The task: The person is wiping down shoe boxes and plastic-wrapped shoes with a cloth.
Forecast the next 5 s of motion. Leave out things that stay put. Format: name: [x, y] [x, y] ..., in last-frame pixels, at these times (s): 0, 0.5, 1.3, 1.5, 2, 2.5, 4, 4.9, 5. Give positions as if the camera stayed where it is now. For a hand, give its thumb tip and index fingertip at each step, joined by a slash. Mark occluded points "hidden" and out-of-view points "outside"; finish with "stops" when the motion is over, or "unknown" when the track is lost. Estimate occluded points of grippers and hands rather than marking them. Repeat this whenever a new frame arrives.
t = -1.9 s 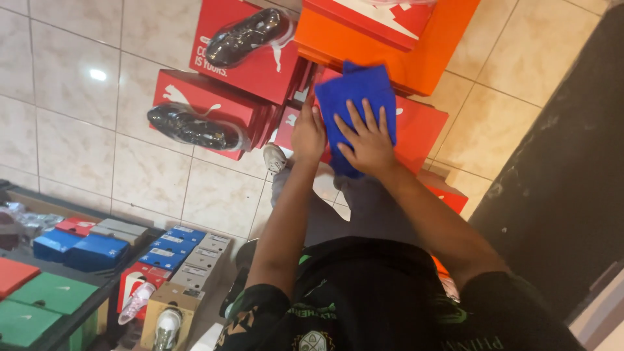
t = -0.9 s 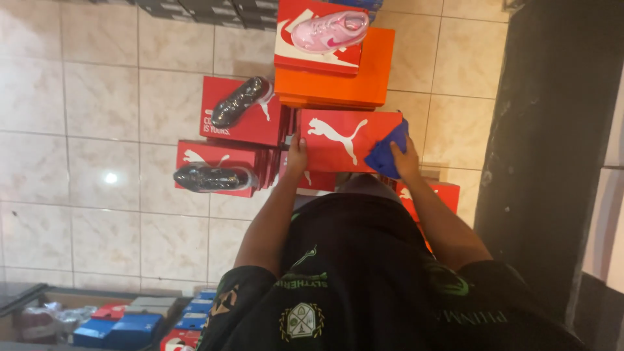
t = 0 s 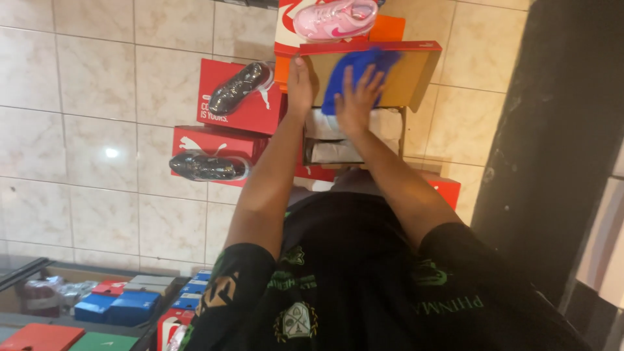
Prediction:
blue cloth: [357, 78] [398, 72] [343, 82] [318, 80] [321, 80] [365, 78] [378, 73] [415, 203] [423, 213]
red Puma shoe box: [359, 117] [361, 117] [358, 113] [356, 114] [354, 111] [346, 116] [346, 118] [367, 135] [370, 141]
left hand: [299, 59]/[298, 50] [295, 62]/[303, 62] [285, 66]/[290, 62] [284, 69]/[288, 65] [278, 73]/[282, 69] [269, 79]/[273, 75] [273, 79]/[278, 80] [314, 148]/[310, 120] [335, 156]/[321, 124]
right hand: [335, 93]/[348, 68] [369, 84]/[392, 61] [328, 96]/[342, 71] [305, 105]/[314, 82] [308, 104]/[311, 80] [339, 91]/[354, 66] [360, 87]/[379, 68] [437, 198]/[423, 190] [438, 203]/[423, 196]

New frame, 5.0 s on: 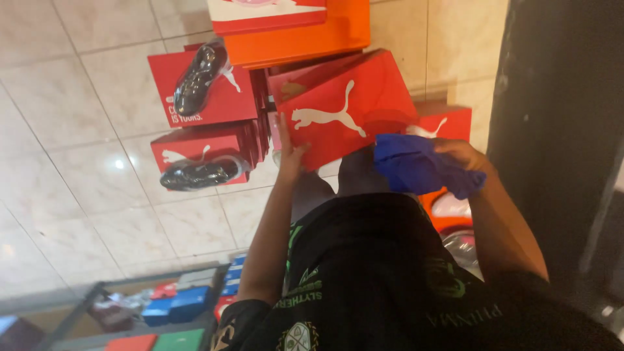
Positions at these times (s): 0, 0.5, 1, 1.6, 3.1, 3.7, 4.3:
blue cloth: [424, 166] [439, 105] [503, 121] [552, 145] [494, 129] [370, 165] [358, 167]
red Puma shoe box: [344, 111] [371, 106] [438, 112] [500, 133] [479, 135] stops
left hand: [310, 142]/[283, 112] [325, 129]/[300, 112] [397, 131]/[384, 122] [469, 139]/[445, 129] [375, 179]/[372, 173] [315, 191]/[312, 190] [311, 166]/[303, 166]
right hand: [437, 151]/[420, 147] [439, 86]/[443, 76] [498, 112]/[490, 109] [547, 136]/[547, 134] [490, 120]/[503, 117] [361, 163]/[367, 160] [350, 163]/[353, 157]

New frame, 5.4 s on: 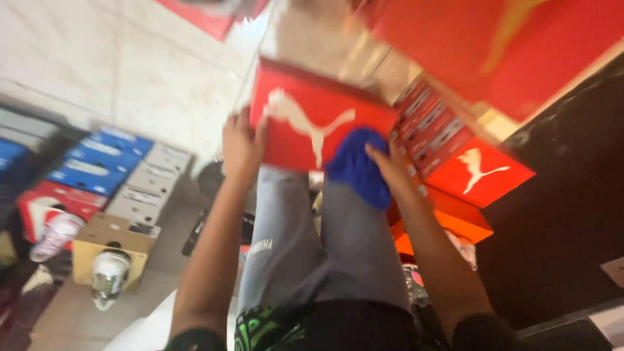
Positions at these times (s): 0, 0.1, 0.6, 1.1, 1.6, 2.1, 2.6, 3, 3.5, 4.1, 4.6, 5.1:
blue cloth: [359, 166] [370, 188] [505, 216] [572, 218] [477, 141] [412, 65] [516, 120] [474, 93] [440, 55] [472, 82] [549, 129] [548, 156]
red Puma shoe box: [320, 119] [328, 144] [504, 163] [498, 162] [502, 172] [515, 177] [523, 150] [539, 171] [577, 169] [574, 169] [606, 179] [583, 180]
left hand: [268, 117]/[252, 104] [268, 142]/[246, 124] [411, 114]/[373, 61] [402, 103]/[362, 42] [400, 102]/[366, 37] [361, 91]/[375, 66] [385, 63]/[387, 19] [379, 77]/[383, 36] [357, 26]/outside [402, 49]/[408, 16] [454, 91]/[458, 30] [437, 103]/[424, 59]
right hand: [363, 141]/[383, 124] [375, 167]/[392, 147] [535, 202]/[547, 177] [554, 253]/outside [408, 181]/[473, 128] [360, 114]/[400, 25] [434, 146]/[506, 91] [430, 147]/[472, 84] [367, 104]/[438, 42] [410, 124]/[493, 73] [477, 139]/[541, 107] [546, 149]/[557, 111]

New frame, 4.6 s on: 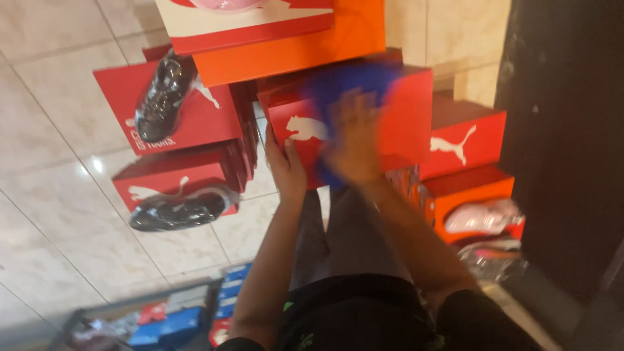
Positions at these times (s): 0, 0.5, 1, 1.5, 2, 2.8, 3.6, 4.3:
blue cloth: [349, 109] [375, 112] [377, 108] [303, 132] [413, 103] [401, 107] [410, 104] [404, 107]
red Puma shoe box: [351, 127] [352, 136] [353, 137] [360, 140] [352, 141] stops
left hand: [286, 142]/[267, 124] [292, 148]/[276, 136] [297, 147]/[276, 140] [298, 148]/[277, 136] [295, 148]/[273, 142] stops
right hand: [323, 143]/[334, 107] [363, 114]/[359, 90] [353, 111]/[347, 91] [285, 130]/[281, 111] [385, 110]/[384, 89] [369, 110]/[373, 89] [382, 113]/[379, 90] [375, 109]/[373, 87]

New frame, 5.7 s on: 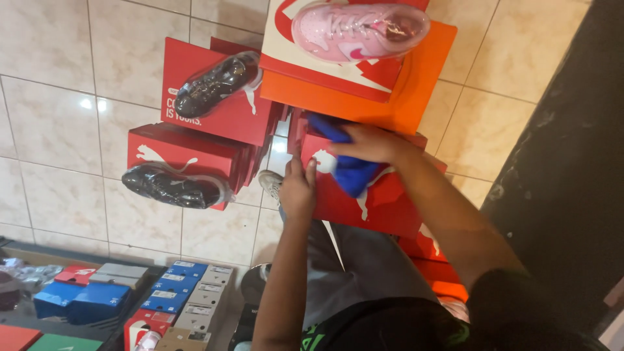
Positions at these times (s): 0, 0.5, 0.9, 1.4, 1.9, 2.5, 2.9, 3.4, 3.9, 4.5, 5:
blue cloth: [348, 159] [370, 165] [344, 160] [347, 163] [411, 178] [418, 192] [362, 185] [348, 177] [381, 181] [415, 191] [421, 179]
red Puma shoe box: [369, 181] [359, 180] [365, 179] [369, 183] [360, 183] [366, 183] [369, 180] [375, 178] [356, 169] [351, 164] [351, 170]
left hand: [315, 161]/[300, 149] [313, 160]/[297, 145] [311, 159]/[297, 145] [298, 158]/[297, 141] [302, 155]/[300, 139] [309, 152]/[309, 141] [306, 149]/[307, 139] [311, 147]/[314, 134] [303, 147]/[298, 132] [323, 143]/[299, 132] [318, 142]/[296, 131]
right hand: [333, 148]/[337, 132] [352, 156]/[356, 138] [341, 155]/[353, 135] [327, 188]/[336, 157] [374, 187]/[402, 162] [392, 192]/[425, 174] [337, 208]/[354, 179] [328, 201]/[345, 172] [363, 209]/[382, 179] [409, 195]/[424, 174] [422, 172]/[423, 159]

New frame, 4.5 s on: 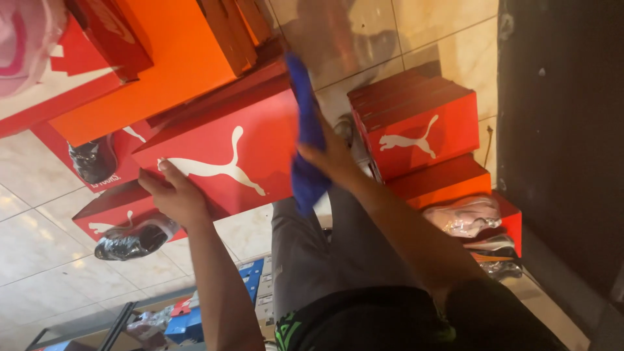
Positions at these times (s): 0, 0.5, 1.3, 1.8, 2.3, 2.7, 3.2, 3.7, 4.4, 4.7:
blue cloth: [307, 137] [307, 117] [215, 150] [189, 183] [195, 203] [187, 196] [168, 173] [210, 213] [190, 182] [245, 134]
red Puma shoe box: [229, 151] [238, 156] [249, 149] [245, 158] [241, 161] [257, 157] [253, 159] [256, 153] [217, 180] [197, 185]
left hand: [164, 161]/[138, 166] [169, 159]/[139, 165] [211, 195]/[175, 168] [186, 174]/[161, 150] [189, 202]/[187, 170] [185, 193]/[177, 165] [143, 161]/[154, 131] [200, 221]/[207, 206] [176, 220]/[155, 212] [155, 223]/[150, 195]
right hand: [297, 149]/[312, 106] [293, 114]/[301, 89] [225, 163]/[211, 136] [220, 157]/[221, 114] [215, 162]/[221, 117] [233, 155]/[232, 116] [231, 157]/[230, 119] [234, 153]/[232, 116] [223, 219]/[195, 200] [253, 181]/[237, 152]

